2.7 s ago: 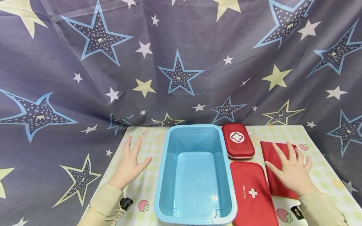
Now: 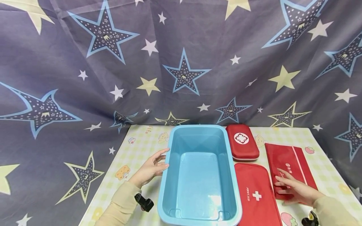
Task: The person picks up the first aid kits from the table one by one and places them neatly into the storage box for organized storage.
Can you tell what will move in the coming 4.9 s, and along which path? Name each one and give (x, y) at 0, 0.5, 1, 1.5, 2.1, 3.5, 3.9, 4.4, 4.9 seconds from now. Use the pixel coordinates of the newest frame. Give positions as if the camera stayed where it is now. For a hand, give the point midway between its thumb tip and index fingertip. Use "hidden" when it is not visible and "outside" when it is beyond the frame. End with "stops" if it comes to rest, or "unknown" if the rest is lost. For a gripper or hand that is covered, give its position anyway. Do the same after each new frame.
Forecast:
right hand: (272, 173) (265, 176) (255, 181) (252, 184) (250, 185) (257, 183) (257, 182) (260, 181) (260, 180)

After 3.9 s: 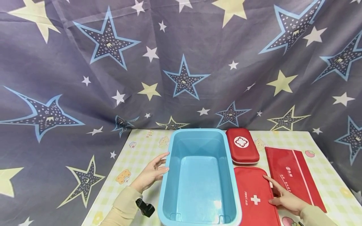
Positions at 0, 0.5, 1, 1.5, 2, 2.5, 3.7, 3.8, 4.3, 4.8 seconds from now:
large red first aid pouch with white cross: (256, 200) (255, 199) (255, 198) (255, 198) (255, 198) (255, 196) (259, 190) (260, 190) (261, 188) (263, 184)
right hand: (258, 186) (260, 185) (260, 184) (262, 184) (262, 184) (262, 182) (268, 177) (269, 177) (272, 174) (274, 171)

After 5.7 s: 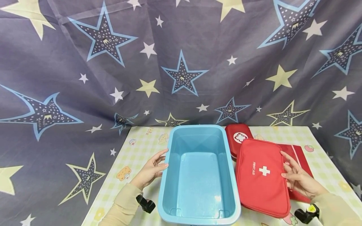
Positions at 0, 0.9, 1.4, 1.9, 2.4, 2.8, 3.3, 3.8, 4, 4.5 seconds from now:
large red first aid pouch with white cross: (264, 174) (266, 168) (267, 165) (264, 159) (264, 156) (264, 152) (253, 151) (241, 149) (238, 149) (228, 149)
right hand: (276, 161) (280, 155) (280, 152) (278, 145) (278, 141) (277, 137) (266, 134) (254, 133) (250, 133) (240, 132)

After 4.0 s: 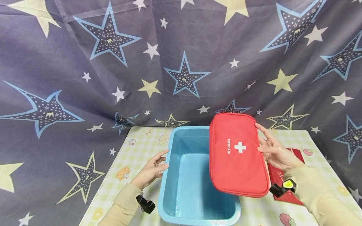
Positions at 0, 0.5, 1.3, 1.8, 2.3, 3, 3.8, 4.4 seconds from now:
large red first aid pouch with white cross: (239, 151) (229, 151) (212, 150) (204, 154) (196, 161) (191, 167) (188, 170) (188, 175)
right hand: (251, 135) (242, 134) (224, 133) (216, 137) (207, 143) (199, 147) (192, 150) (189, 155)

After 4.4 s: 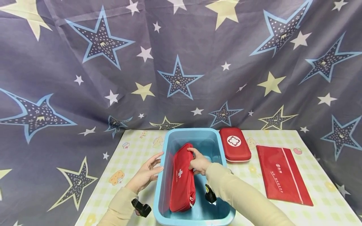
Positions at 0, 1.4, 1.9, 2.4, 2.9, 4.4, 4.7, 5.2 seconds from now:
large red first aid pouch with white cross: (183, 176) (184, 177) (186, 177) (191, 178) (194, 182) stops
right hand: (183, 156) (184, 156) (188, 154) (194, 156) (192, 153) (220, 150) (224, 152) (229, 155)

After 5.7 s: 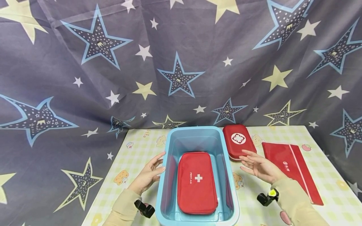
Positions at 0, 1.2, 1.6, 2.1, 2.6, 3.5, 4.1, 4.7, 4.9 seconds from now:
right hand: (240, 153) (248, 147) (248, 146) (245, 145) (241, 146) (241, 146) (239, 144) (242, 145) (245, 145)

